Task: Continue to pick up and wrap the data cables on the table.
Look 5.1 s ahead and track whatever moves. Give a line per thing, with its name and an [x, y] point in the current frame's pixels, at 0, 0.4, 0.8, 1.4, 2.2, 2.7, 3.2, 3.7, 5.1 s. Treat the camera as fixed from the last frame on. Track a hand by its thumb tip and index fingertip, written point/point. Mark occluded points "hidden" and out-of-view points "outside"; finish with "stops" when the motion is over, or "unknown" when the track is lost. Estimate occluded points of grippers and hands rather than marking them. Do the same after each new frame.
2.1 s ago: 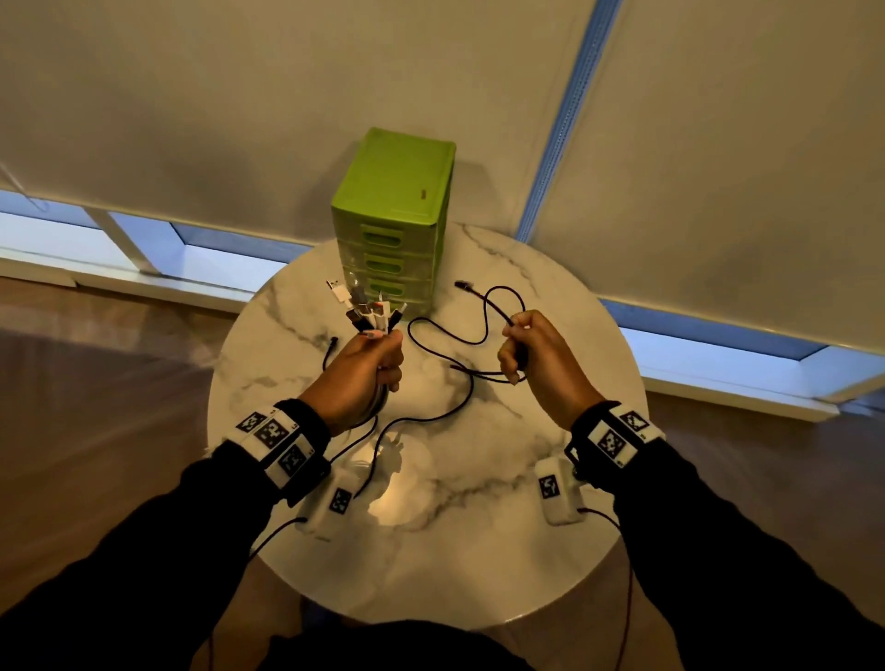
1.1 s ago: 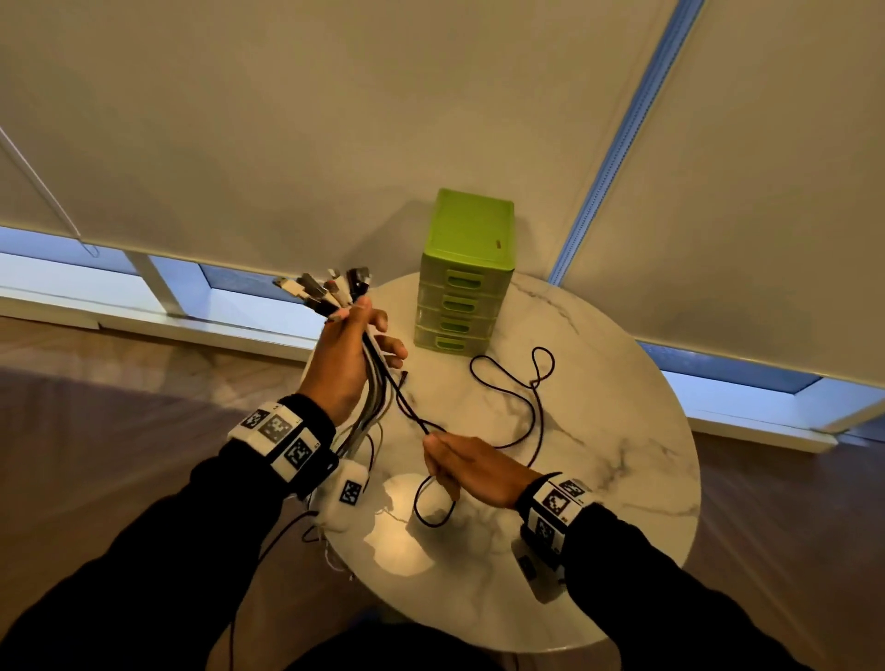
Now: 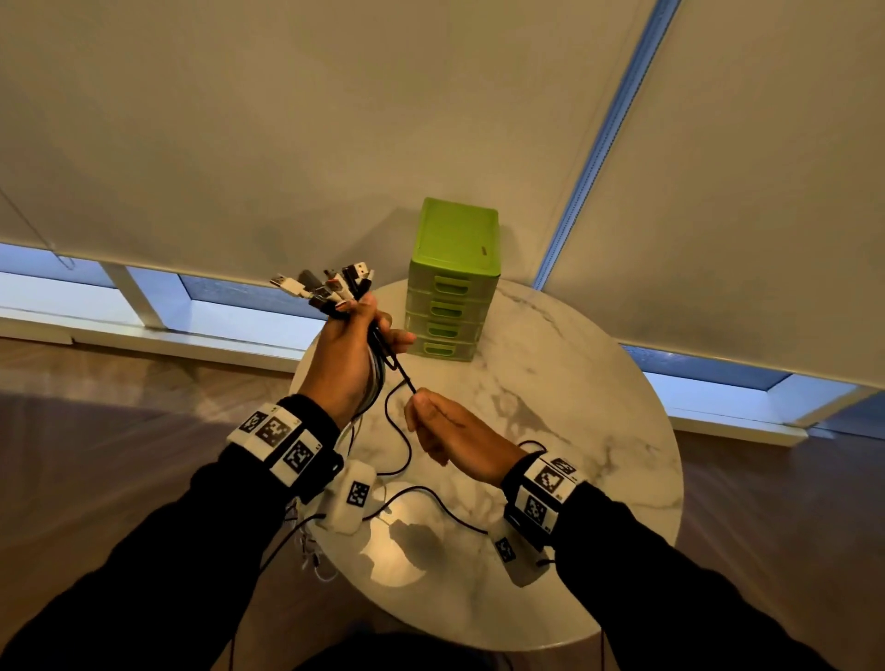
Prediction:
bundle of black and white data cables: [362, 339] [331, 336] [402, 313] [332, 332] [371, 304] [266, 253] [379, 302] [287, 278] outside
black data cable: [422, 443] [479, 430] [451, 463] [472, 416] [438, 420] [453, 360] [414, 367] [411, 360] [122, 502]
left hand: [368, 297]/[380, 313] [330, 259]/[335, 291] [427, 308]/[424, 338] [318, 258]/[328, 276] [393, 287]/[397, 310] [292, 244]/[302, 260] [408, 291]/[411, 323] [319, 265]/[318, 283] [31, 376]/[48, 408]
right hand: [418, 393]/[417, 428] [490, 441]/[489, 453] [448, 329]/[451, 350] [475, 428]/[491, 451] [412, 345]/[417, 374] [495, 375]/[513, 401] [406, 325]/[395, 339] [445, 392]/[454, 415] [89, 501]/[79, 466]

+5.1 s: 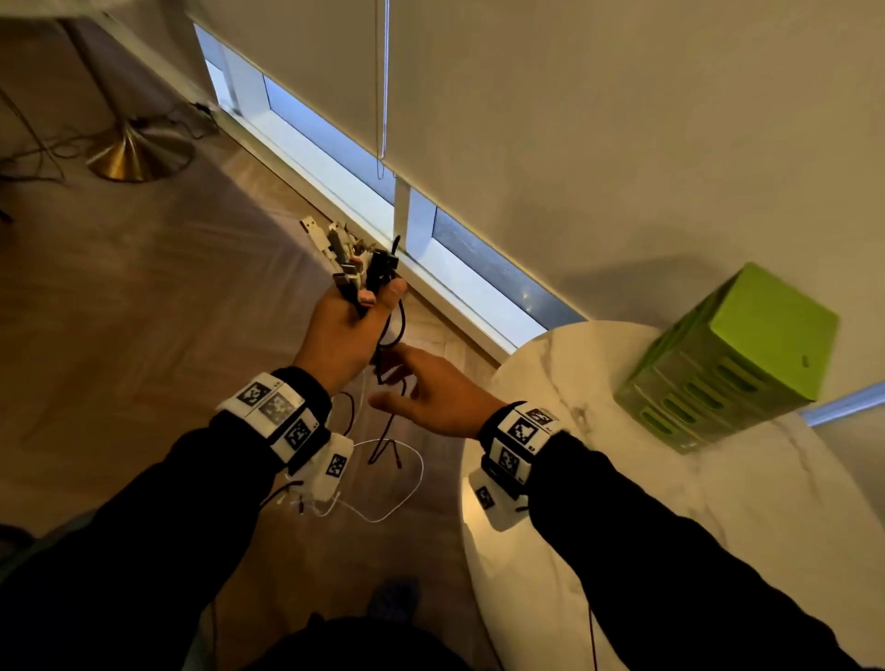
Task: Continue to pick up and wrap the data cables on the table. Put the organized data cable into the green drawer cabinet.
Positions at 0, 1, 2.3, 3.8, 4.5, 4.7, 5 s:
bundle of black and white data cables: [362, 293] [374, 307] [403, 333] [446, 343] [524, 376] [534, 391] [544, 408]
black data cable: [391, 408] [405, 362] [421, 397] hidden hidden hidden hidden
left hand: [397, 282]/[387, 308] [402, 239]/[387, 285] [419, 232]/[416, 267] [486, 286]/[510, 303] [579, 312]/[565, 311] [601, 315]/[522, 233] [592, 331]/[595, 278]
right hand: [373, 393]/[375, 359] [426, 333]/[419, 338] [441, 368]/[459, 323] [430, 344]/[423, 317] [518, 354]/[531, 360] [536, 352]/[537, 352] [542, 375]/[512, 379]

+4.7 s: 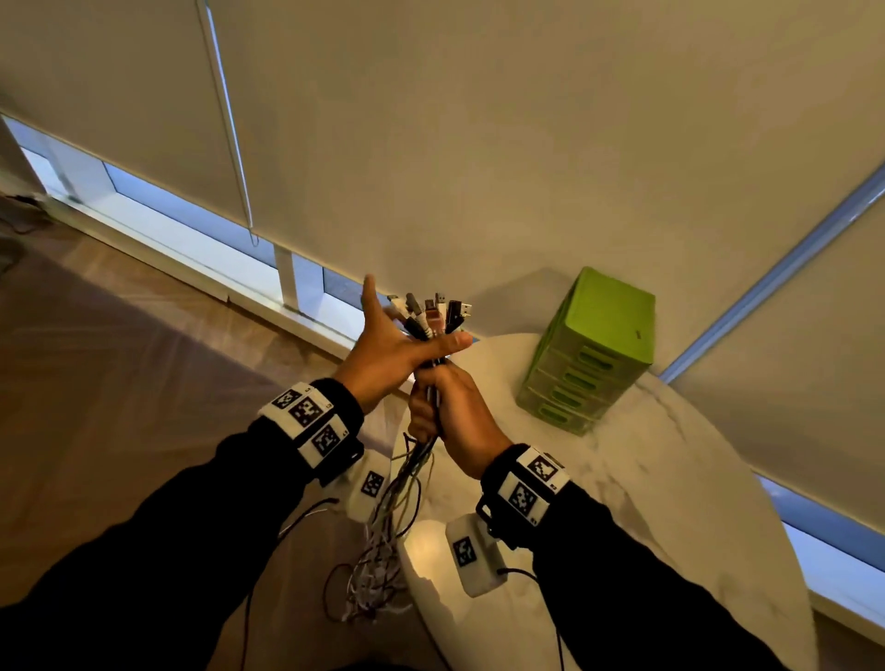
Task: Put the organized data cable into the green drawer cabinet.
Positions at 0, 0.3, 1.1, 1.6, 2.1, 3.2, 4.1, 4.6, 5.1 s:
bundle of black and white data cables: [429, 415] [439, 427] [491, 431] [457, 384] [573, 460] [655, 559] [618, 458] [564, 453] [564, 449]
left hand: [465, 336]/[389, 278] [463, 350]/[454, 306] [505, 467]/[501, 467] [383, 370]/[372, 365] [510, 525]/[498, 501] [662, 553]/[634, 541] [570, 442]/[580, 452] [547, 413]/[577, 402] [551, 407]/[590, 393]
right hand: [422, 380]/[422, 380] [430, 399]/[406, 409] [491, 360]/[513, 377] [510, 324]/[525, 343] [634, 348]/[641, 374] [660, 502]/[619, 510] [619, 481]/[621, 471] [532, 476]/[536, 459] [527, 454]/[529, 467]

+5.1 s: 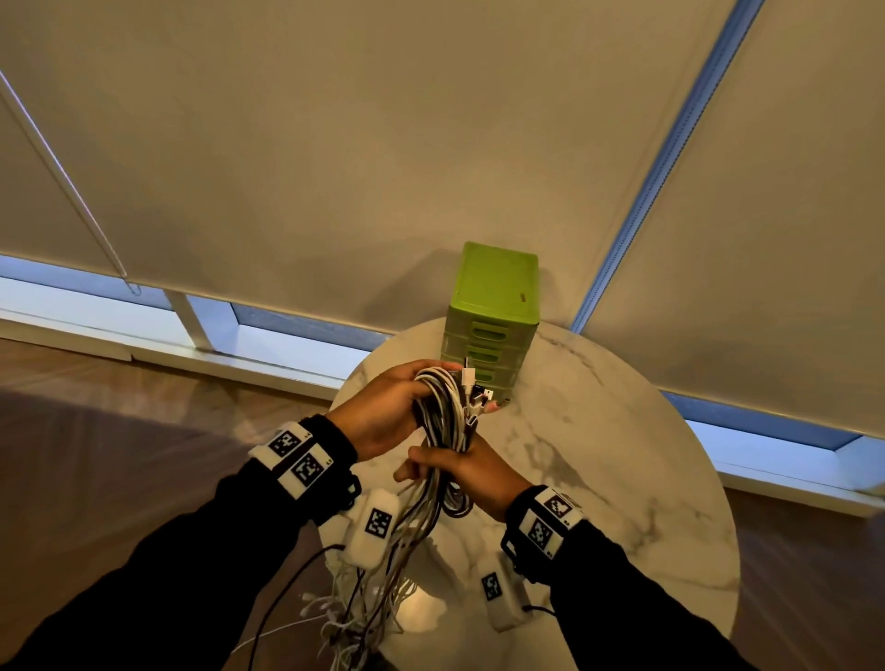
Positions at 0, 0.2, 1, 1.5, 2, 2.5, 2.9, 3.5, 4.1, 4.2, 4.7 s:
bundle of black and white data cables: [445, 436] [454, 424] [491, 376] [440, 432] [472, 402] [475, 421] [481, 421] [461, 425] [479, 415] [483, 417] [478, 402]
left hand: [426, 397]/[459, 373] [430, 387]/[438, 356] [448, 490]/[435, 487] [421, 444]/[432, 444] [422, 445]/[412, 429] [420, 432]/[419, 414] [429, 418]/[433, 411] [445, 398]/[455, 387] [469, 381]/[479, 370] [461, 390]/[478, 359] [514, 372]/[487, 368]
right hand: [410, 451]/[414, 464] [421, 434]/[425, 457] [466, 340]/[481, 368] [415, 459]/[427, 464] [464, 432]/[476, 441] [467, 456]/[456, 444] [463, 450]/[474, 455] [418, 460]/[419, 428] [447, 440]/[443, 418] [456, 434]/[447, 419] [456, 421]/[442, 400]

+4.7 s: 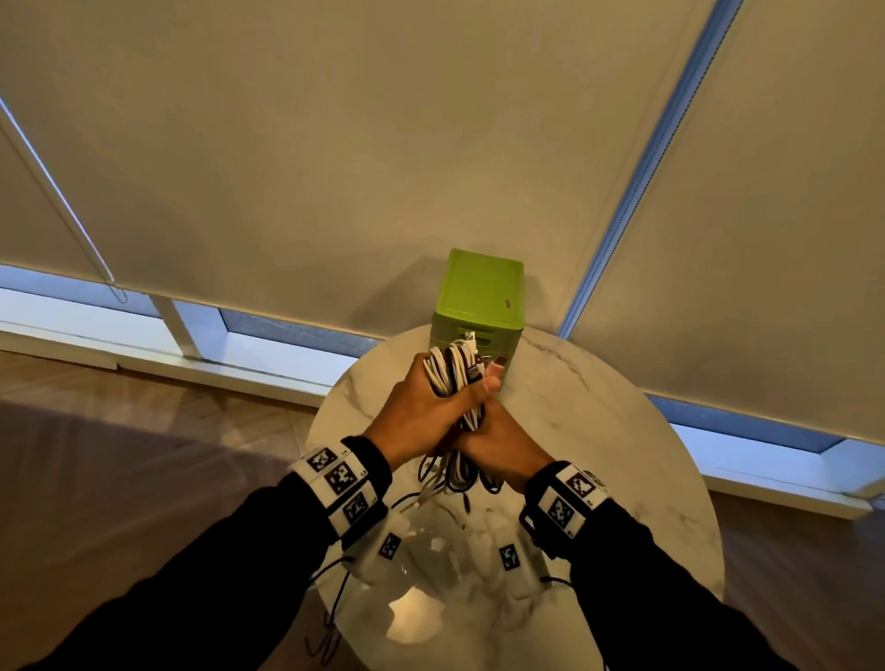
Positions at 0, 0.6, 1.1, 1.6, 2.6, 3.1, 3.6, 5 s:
bundle of black and white data cables: [459, 408] [518, 387] [507, 437] [499, 451] [512, 437] [509, 447] [501, 448] [506, 438]
left hand: [493, 378]/[469, 374] [449, 403]/[483, 405] [453, 417]/[459, 436] [466, 446]/[466, 444] [478, 448]/[459, 429] [447, 410]/[465, 421] [466, 400]/[485, 395] [444, 392]/[446, 409]
right hand: [438, 427]/[423, 406] [475, 391]/[470, 384] [480, 453]/[465, 456] [472, 482]/[454, 462] [476, 438]/[471, 445] [477, 476]/[471, 463] [462, 462]/[461, 460] [477, 461]/[467, 446]

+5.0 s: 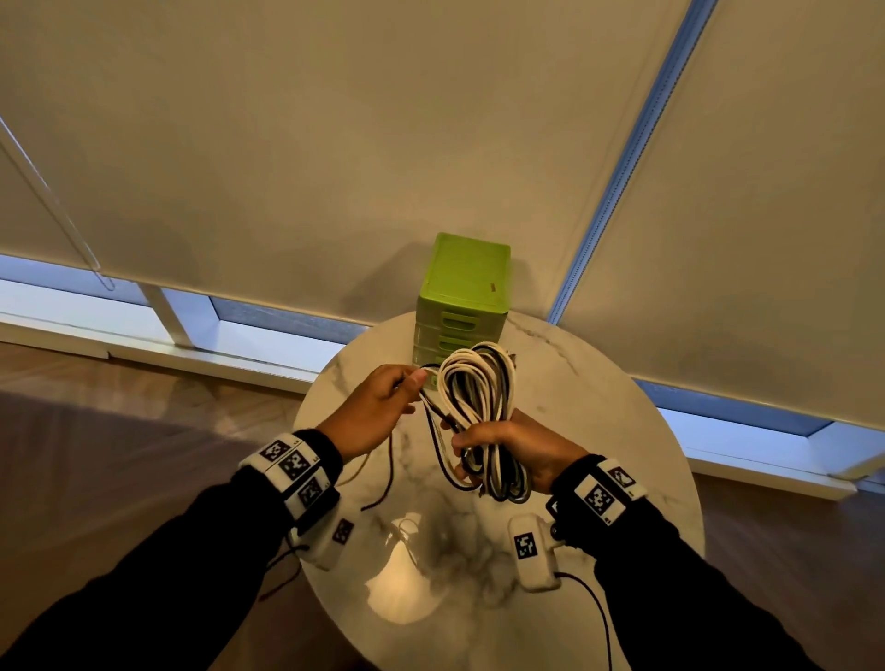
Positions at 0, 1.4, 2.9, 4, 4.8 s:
bundle of black and white data cables: [484, 418] [531, 382] [497, 403] [511, 404] [499, 418]
left hand: [423, 373]/[426, 390] [446, 472]/[440, 494] [443, 424]/[454, 398] [453, 416]/[457, 411] [442, 421]/[468, 413]
right hand: [455, 441]/[446, 426] [494, 395]/[479, 391] [464, 412]/[465, 403] [483, 411]/[481, 413] [474, 427]/[477, 415]

